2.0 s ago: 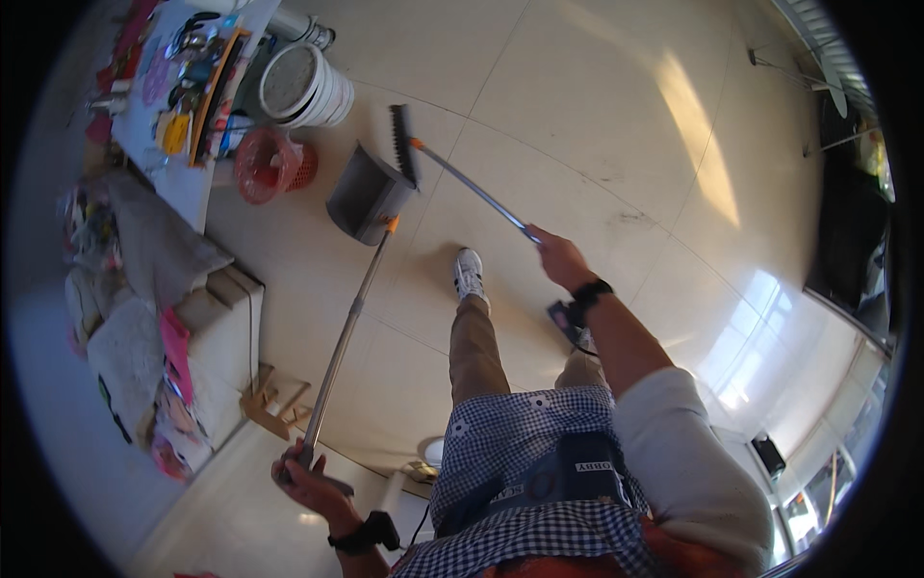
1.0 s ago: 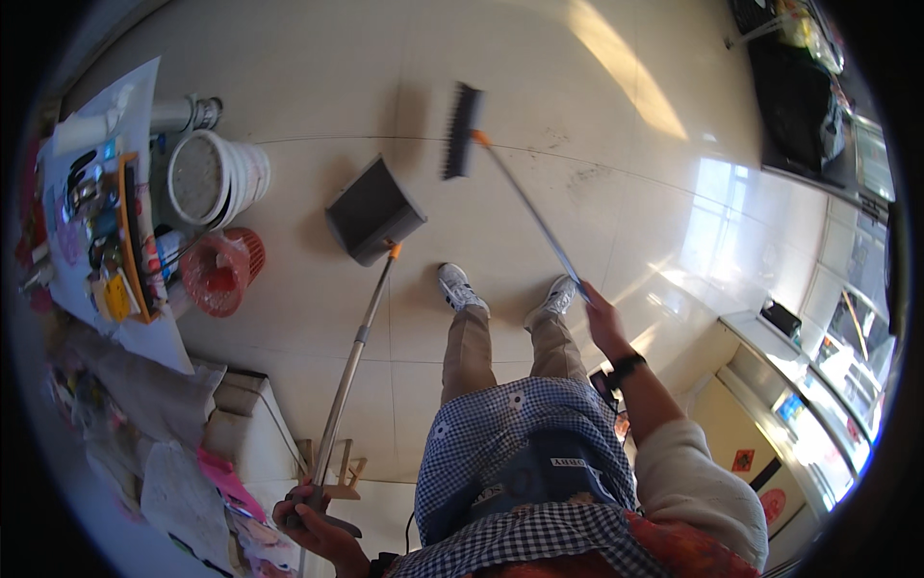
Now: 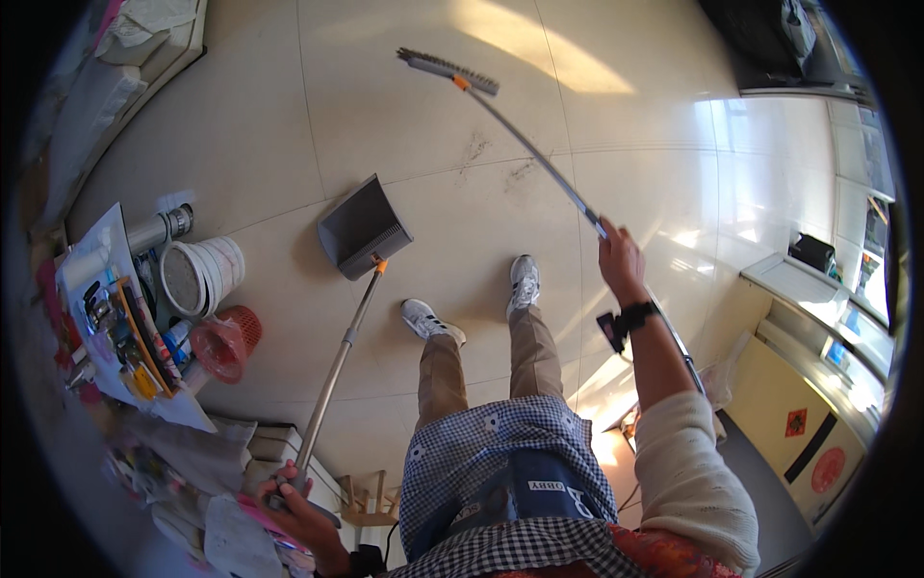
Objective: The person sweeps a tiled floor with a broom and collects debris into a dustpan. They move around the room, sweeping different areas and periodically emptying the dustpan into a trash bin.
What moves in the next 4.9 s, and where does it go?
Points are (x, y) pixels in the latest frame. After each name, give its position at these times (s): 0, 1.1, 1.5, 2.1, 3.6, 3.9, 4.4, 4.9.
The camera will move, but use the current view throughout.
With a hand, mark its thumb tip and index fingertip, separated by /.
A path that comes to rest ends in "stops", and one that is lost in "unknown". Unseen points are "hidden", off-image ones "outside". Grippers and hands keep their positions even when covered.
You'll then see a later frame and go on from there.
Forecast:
gray broom with metal handle: (450, 72) (542, 40) (514, 98) (625, 100) (590, 209) (519, 207) (543, 142) (455, 199)
gray long-handled dustpan: (362, 228) (394, 211) (398, 216) (398, 213) (371, 256) (372, 286) (399, 293) (431, 268)
left hand: (282, 485)/(272, 480) (230, 434)/(226, 433) (219, 422)/(214, 420) (219, 429)/(212, 425) (250, 403)/(239, 395) (255, 459)/(242, 452) (322, 436)/(311, 423) (375, 421)/(369, 408)
right hand: (604, 237)/(602, 218) (654, 183)/(648, 163) (602, 238)/(596, 219) (654, 219)/(653, 207) (585, 339)/(586, 329) (525, 329)/(521, 329) (595, 291)/(601, 274) (530, 331)/(527, 317)

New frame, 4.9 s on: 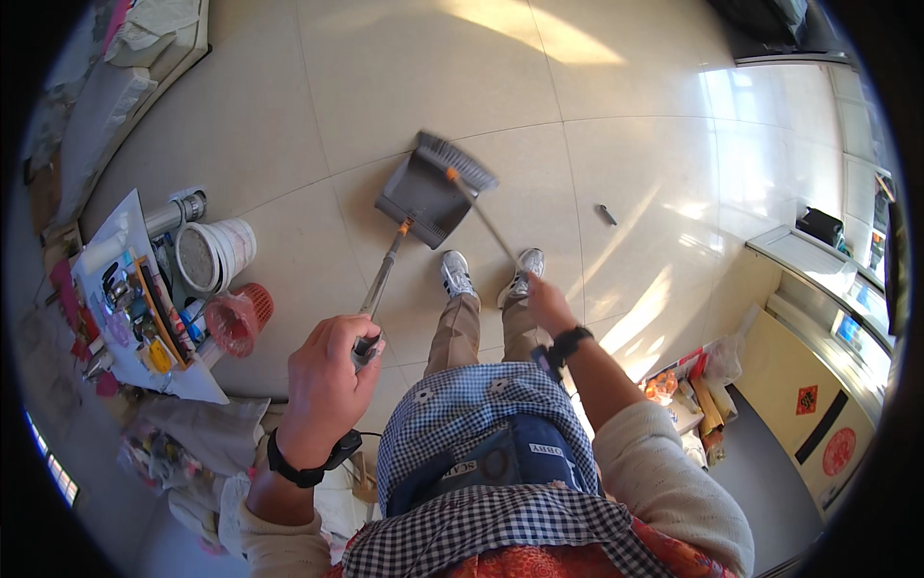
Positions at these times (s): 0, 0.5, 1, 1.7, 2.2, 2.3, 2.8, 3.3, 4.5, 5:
gray broom with metal handle: (456, 163) (430, 146) (403, 106) (480, 126) (425, 249) (420, 253) (415, 264) (415, 278) (425, 283) (575, 155)
gray long-handled dustpan: (423, 199) (404, 197) (348, 235) (396, 273) (411, 302) (409, 308) (400, 330) (397, 332) (390, 320) (386, 301)
left hand: (372, 347)/(366, 330) (352, 386)/(339, 372) (339, 428)/(324, 421) (362, 413)/(341, 408) (405, 401)/(381, 399) (403, 406)/(380, 403) (405, 413)/(383, 410) (396, 418)/(375, 419) (377, 412)/(356, 412) (329, 481)/(319, 481)
right hand: (533, 286)/(530, 274) (578, 277)/(570, 255) (534, 180)/(524, 166) (597, 217)/(590, 204) (559, 335)/(552, 318) (559, 343)/(553, 325) (537, 362)/(533, 347) (560, 375)/(550, 356) (588, 404)/(583, 381) (606, 257)/(606, 260)

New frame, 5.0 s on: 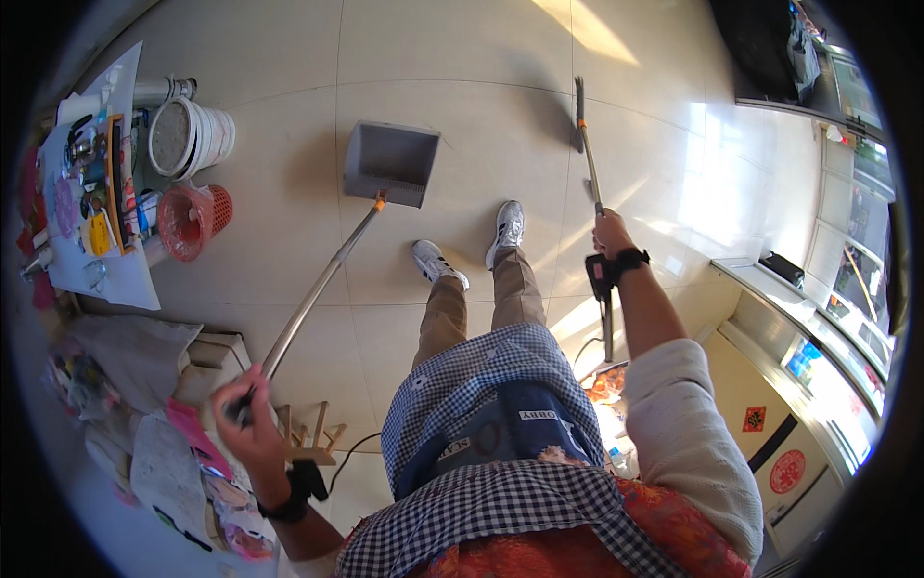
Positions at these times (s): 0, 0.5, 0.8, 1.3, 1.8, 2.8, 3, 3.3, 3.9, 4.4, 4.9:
gray broom with metal handle: (580, 116) (445, 126) (447, 18) (331, 53) (309, 51) (322, 195) (259, 278) (253, 305) (350, 205) (344, 303) (395, 241)
gray long-handled dustpan: (390, 163) (294, 199) (290, 210) (291, 257) (287, 255) (312, 319) (315, 342) (323, 358) (328, 357) (300, 393) (327, 359)
left hand: (260, 387)/(247, 384) (279, 448)/(270, 450) (304, 465)/(303, 467) (371, 493)/(364, 497) (395, 504)/(402, 500) (469, 508)/(474, 501) (482, 510)/(485, 504) (479, 515)/(481, 514) (435, 528)/(438, 523) (416, 549)/(418, 543) (421, 531)/(423, 524)
right hand: (591, 217)/(590, 220) (522, 251)/(518, 242) (531, 122)/(530, 115) (467, 113)/(454, 94) (484, 85)/(465, 67) (522, 130)/(499, 122) (386, 219)/(382, 222) (330, 274)/(333, 277) (513, 247)/(504, 229) (469, 292)/(463, 285) (574, 263)/(559, 250)

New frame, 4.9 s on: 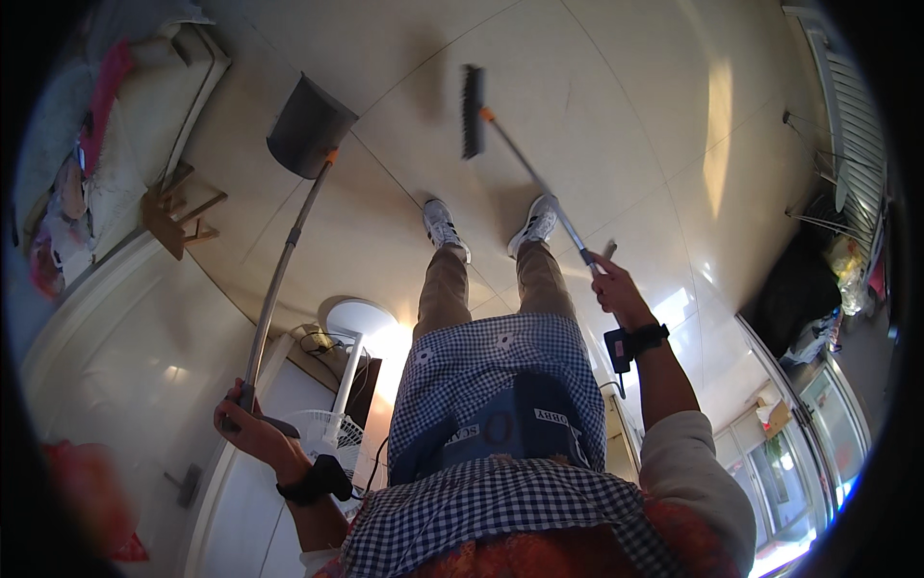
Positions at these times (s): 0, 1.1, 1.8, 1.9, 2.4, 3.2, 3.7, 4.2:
gray broom with metal handle: (474, 111) (500, 227) (587, 155) (572, 185) (555, 84) (612, 139) (617, 122) (626, 68)
gray long-handled dustpan: (310, 127) (417, 161) (477, 93) (469, 80) (449, 6) (512, 23) (533, 8) outside
left hand: (221, 406)/(227, 398) (316, 454)/(311, 444) (353, 426)/(345, 418) (334, 419)/(327, 410) (226, 230)/(219, 232) (261, 87)/(249, 57) (303, 78)/(302, 34) (332, 78)/(331, 29)
right hand: (590, 276)/(583, 256) (621, 300)/(614, 290) (718, 221)/(708, 209) (703, 242)/(692, 232) (672, 203)/(667, 195) (552, 217)/(548, 215) (549, 225)/(553, 222) (572, 146)/(572, 144)

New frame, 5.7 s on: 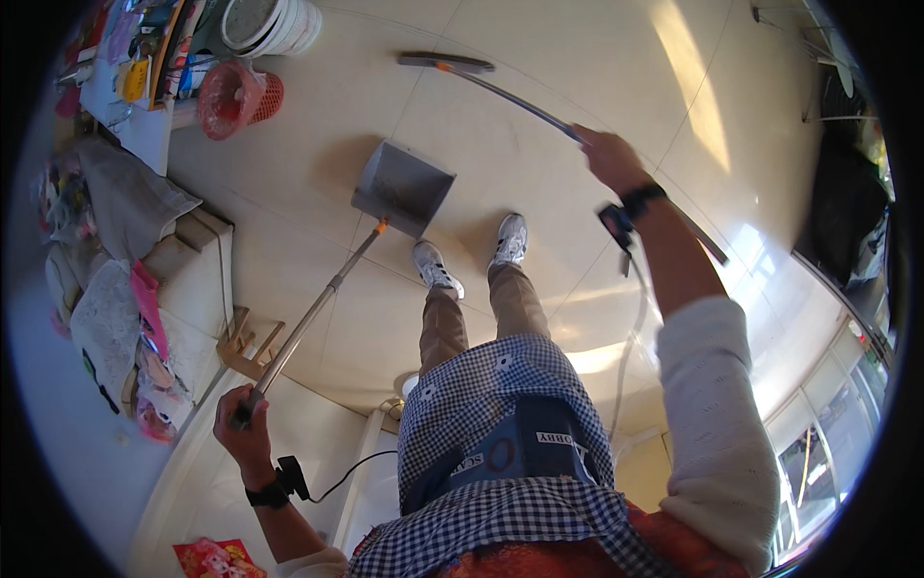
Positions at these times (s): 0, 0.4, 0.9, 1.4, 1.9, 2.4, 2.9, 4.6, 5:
gray broom with metal handle: (446, 62) (472, 133) (575, 93) (426, 198) (485, 149) (419, 191) (420, 122) (332, 177) (294, 49)
gray long-handled dustpan: (403, 188) (388, 188) (425, 190) (413, 208) (373, 238) (340, 252) (333, 254) (198, 272) (190, 179)
left hand: (261, 401)/(244, 394) (267, 408)/(241, 397) (312, 346)/(280, 331) (337, 338)/(303, 324) (313, 363)/(278, 348) (316, 362)/(283, 349) (269, 399)/(241, 386) (199, 375)/(197, 370) (228, 310)/(218, 293)
right hand: (591, 152)/(577, 133) (642, 195)/(621, 178) (650, 238)/(649, 220) (523, 338)/(522, 320) (550, 308)/(555, 289) (483, 323)/(486, 308) (525, 240)/(521, 219) (393, 367)/(396, 371) (341, 307)/(349, 317)

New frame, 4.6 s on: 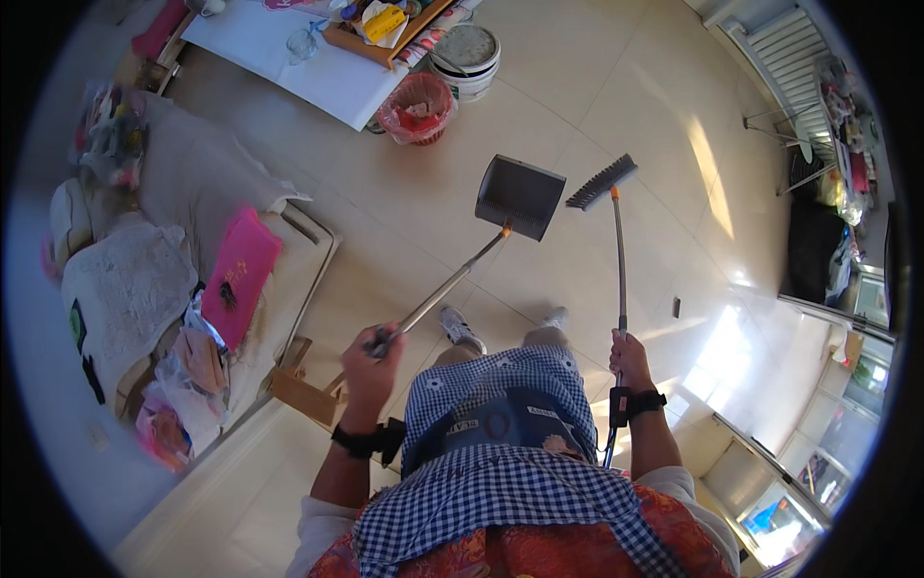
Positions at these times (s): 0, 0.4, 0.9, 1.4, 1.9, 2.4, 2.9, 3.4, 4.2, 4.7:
gray broom with metal handle: (602, 182) (594, 98) (547, 121) (561, 174) (565, 171) (556, 138) (613, 124) (627, 91) (465, 80) (448, 87)
gray long-handled dustpan: (520, 197) (524, 127) (516, 127) (532, 176) (536, 178) (547, 178) (542, 191) (475, 137) (436, 110) (426, 118)
red plastic wastebasket with liner: (417, 110) (417, 110) (417, 110) (414, 111) (452, 137) stops
left hand: (397, 338)/(391, 333) (527, 245)/(515, 229) (549, 301)/(561, 280) (402, 143)/(396, 151) (468, 214)/(471, 228) (515, 351)/(524, 294) (392, 276)/(393, 256) (245, 274)/(273, 275) (312, 293)/(330, 290) (303, 313)/(323, 308)
right hand: (614, 332)/(613, 337) (592, 274)/(597, 283) (560, 285)/(560, 283) (515, 341)/(530, 345) (508, 332)/(527, 334) (519, 295)/(528, 298) (573, 317)/(562, 329) (574, 310)/(562, 319) (508, 273)/(517, 275) (496, 281)/(508, 263)

